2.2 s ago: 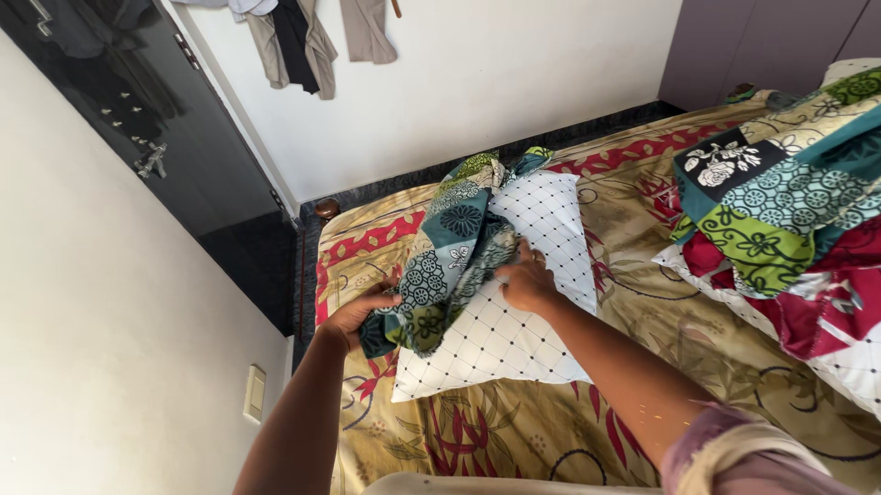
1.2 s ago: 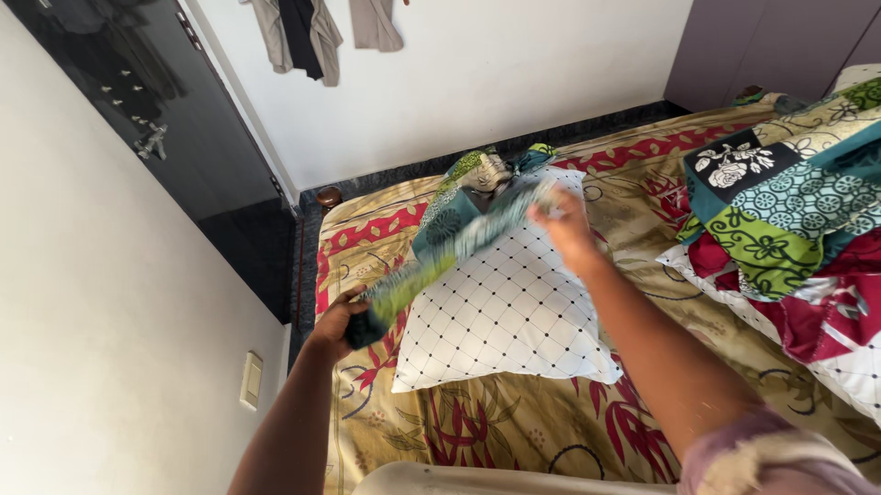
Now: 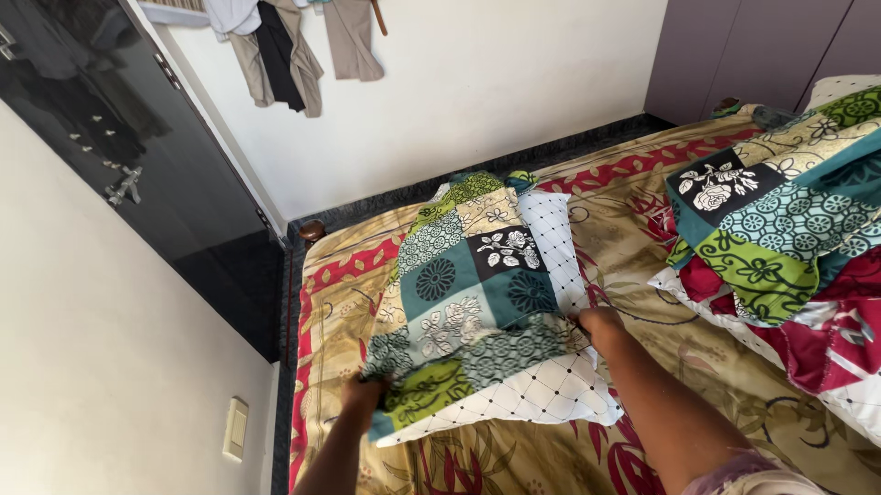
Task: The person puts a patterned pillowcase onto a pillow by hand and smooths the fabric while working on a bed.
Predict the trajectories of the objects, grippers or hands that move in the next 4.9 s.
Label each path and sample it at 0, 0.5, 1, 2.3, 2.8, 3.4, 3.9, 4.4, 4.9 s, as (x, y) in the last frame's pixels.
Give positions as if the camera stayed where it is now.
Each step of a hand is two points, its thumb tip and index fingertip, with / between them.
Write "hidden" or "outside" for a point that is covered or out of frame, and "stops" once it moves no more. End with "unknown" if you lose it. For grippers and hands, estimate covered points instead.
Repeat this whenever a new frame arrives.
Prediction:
teal and green patchwork pillowcase: (463, 296) (427, 350) (430, 360) (430, 360) (410, 350) (466, 272) (461, 310) (465, 172) (476, 378)
white pillow with black dotted grid: (530, 385) (608, 293) (635, 244) (671, 381) (674, 389) (725, 459) stops
left hand: (391, 378)/(378, 377) (337, 410)/(323, 403) (424, 349)/(422, 345) (543, 420)/(527, 371) (450, 388)/(434, 385) (437, 322)/(434, 272) (365, 333)/(357, 327) (387, 245)/(379, 211) (390, 345)/(394, 333)
right hand: (571, 308)/(577, 318) (666, 196)/(677, 208) (724, 143)/(750, 172) (786, 333)/(788, 331) (616, 358)/(624, 326) (531, 205)/(520, 198) (572, 285)/(579, 258) (554, 204)/(547, 175) (599, 353)/(600, 329)

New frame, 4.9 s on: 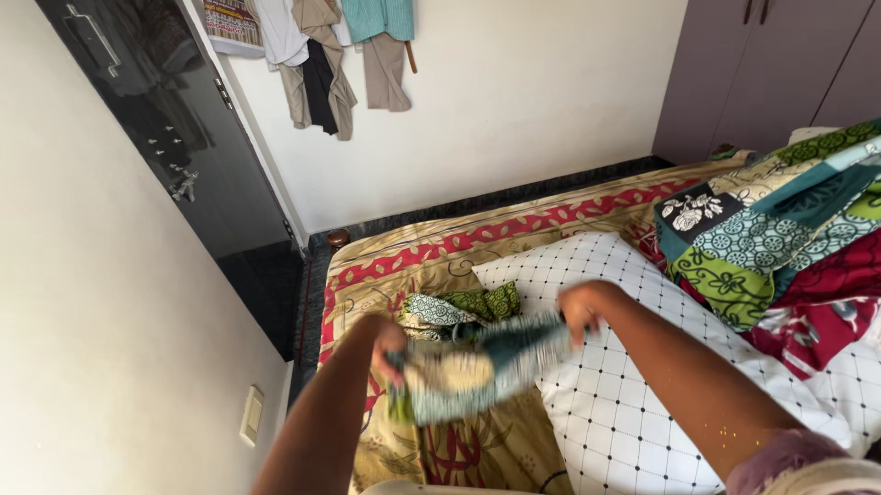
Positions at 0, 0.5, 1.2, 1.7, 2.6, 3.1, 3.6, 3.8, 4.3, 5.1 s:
teal and green patchwork pillowcase: (471, 357) (472, 390) (487, 247) (491, 211) (438, 131) (462, 302) (455, 338) (464, 344) (454, 336) (434, 339)
white pillow with black dotted grid: (640, 371) (640, 371) (640, 371) (640, 371) (640, 371) (640, 371) (640, 371) (640, 371) (654, 359) (642, 316)
left hand: (397, 333)/(402, 325) (400, 363)/(408, 346) (389, 246)/(379, 228) (335, 159)/(335, 158) (347, 198)/(335, 169) (401, 401)/(392, 394) (395, 478)/(395, 451) (449, 444)/(463, 413) (567, 391)/(562, 391) (520, 399)/(510, 392)
right hand: (580, 349)/(583, 330) (587, 402)/(601, 394) (577, 206)/(583, 189) (626, 101)/(639, 74) (574, 156)/(562, 128) (565, 353)/(551, 334) (561, 406)/(548, 373) (575, 388)/(572, 333) (655, 332)/(697, 327) (653, 265)/(674, 281)

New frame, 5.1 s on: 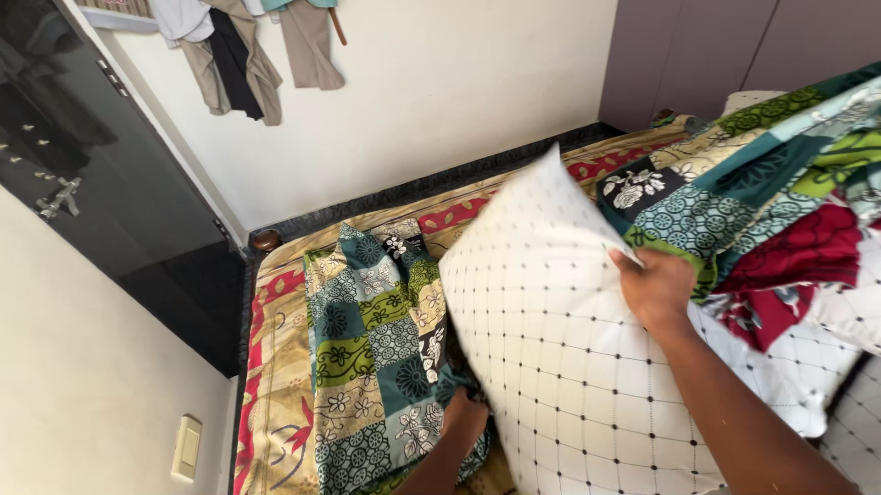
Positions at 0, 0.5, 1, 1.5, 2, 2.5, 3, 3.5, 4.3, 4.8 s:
teal and green patchwork pillowcase: (379, 357) (401, 388) (338, 439) stops
white pillow with black dotted grid: (592, 344) (653, 256) (638, 379) outside (586, 472) (602, 451) (546, 494) (545, 466) (518, 464) outside
left hand: (483, 403)/(473, 395) (555, 405)/(565, 393) (454, 350)/(520, 335) (516, 408)/(423, 400) (524, 456)/(434, 403) (505, 369)/(458, 317) (519, 425)/(453, 375) (496, 418)/(469, 388) (450, 420)/(423, 420) (486, 411)/(395, 377)
right hand: (612, 255)/(634, 270) (831, 137)/(874, 144) (716, 264)/(762, 272) (639, 329)/(671, 334) (636, 383)/(646, 384) (629, 305)/(628, 305) (591, 365)/(611, 362) (488, 397)/(528, 404) (544, 353)/(581, 375) (621, 382)/(620, 356)

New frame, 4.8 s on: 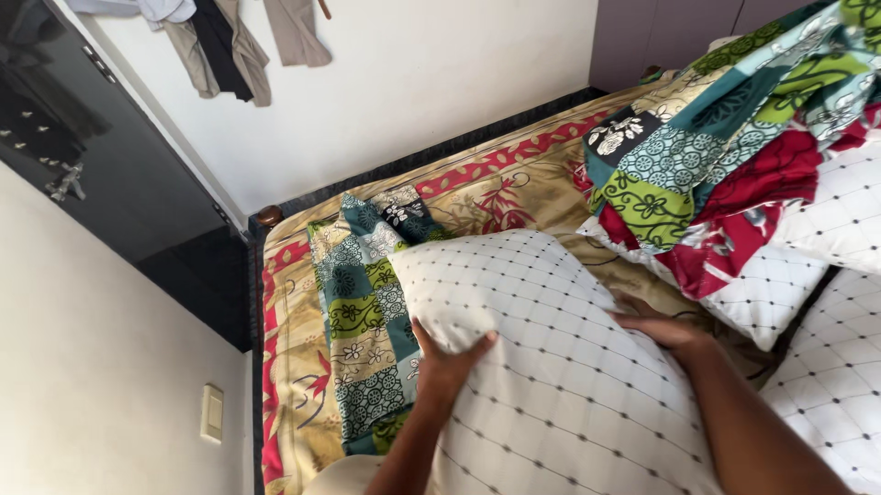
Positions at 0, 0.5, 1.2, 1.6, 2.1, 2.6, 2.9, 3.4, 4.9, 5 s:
teal and green patchwork pillowcase: (369, 302) (369, 302) (369, 302) (369, 302) (379, 314) (392, 298) (394, 294) (392, 283) (389, 286) (385, 286)
white pillow with black dotted grid: (551, 378) (518, 372) (512, 371) (512, 385) (524, 367) (593, 404) (592, 402) (588, 407) (587, 408) (590, 417)
left hand: (494, 337)/(410, 324) (481, 356)/(445, 292) (529, 388)/(508, 362) (502, 385)/(505, 372) (444, 379)/(441, 371) (431, 378)/(419, 368) (415, 389)/(415, 382) (410, 380)/(414, 373) (409, 322)/(411, 316) (413, 320)/(420, 314)
right hand: (617, 316)/(617, 298) (554, 349)/(549, 345) (481, 349)/(527, 335) (498, 344)/(528, 335) (516, 321)/(534, 311) (610, 410)/(602, 373) (614, 415)/(601, 377) (616, 432)/(591, 394) (619, 448)/(579, 404) (622, 465)/(580, 423)

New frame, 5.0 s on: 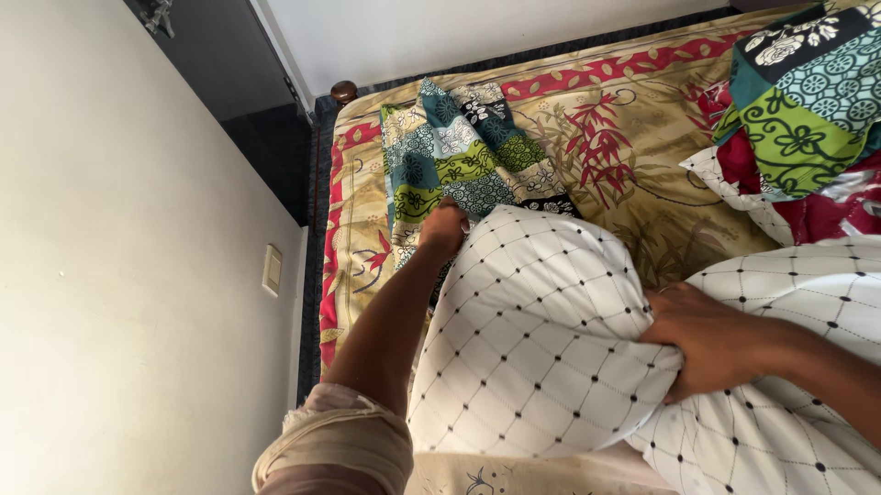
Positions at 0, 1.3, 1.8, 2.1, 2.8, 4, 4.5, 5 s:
teal and green patchwork pillowcase: (454, 168) (451, 171) (448, 151) (453, 158) (452, 158) (455, 175) (479, 176) (532, 198)
white pillow with black dotted grid: (640, 355) (636, 315) (586, 340) (563, 358) (558, 354) (546, 322) (552, 308) (555, 343)
left hand: (459, 230)/(467, 225) (415, 261)/(443, 233) (429, 233)/(432, 219) (448, 243)/(444, 220) (425, 252)/(424, 248) (451, 269)/(448, 271) (476, 266)/(441, 247) (465, 307)/(454, 265)
right hand: (666, 406)/(625, 359) (618, 300)/(636, 282) (569, 267)/(584, 258) (529, 289)/(552, 286) (521, 289)/(548, 290) (614, 222)/(645, 212) (654, 251)/(650, 256) (668, 293)/(666, 287)

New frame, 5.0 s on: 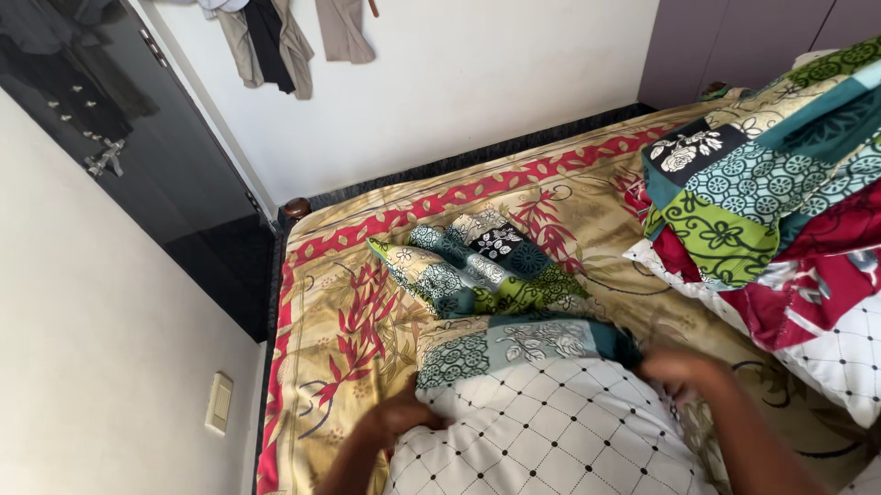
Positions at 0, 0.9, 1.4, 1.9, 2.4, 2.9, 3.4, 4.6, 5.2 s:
teal and green patchwork pillowcase: (493, 296) (482, 279) (501, 252) (504, 271) (507, 264) (505, 271) (510, 287) (510, 299) (507, 308)
white pillow with black dotted grid: (544, 440) (511, 385) (511, 385) (525, 395) (553, 435) (551, 477) (549, 490) (550, 478) (544, 450)
left hand: (439, 418)/(425, 366) (421, 258)/(424, 254) (431, 192)/(425, 185) (449, 292)/(444, 298) (471, 346)/(445, 319) (435, 369)/(434, 355) (439, 383)/(442, 373) (414, 395)/(416, 388) (407, 422)/(408, 425)
right hand: (646, 373)/(644, 364) (518, 257)/(529, 261) (557, 187)/(576, 184) (572, 292)/(582, 285) (608, 346)/(618, 317) (606, 330)/(602, 325) (624, 350)/(625, 346) (650, 374)/(647, 348) (654, 383)/(651, 385)

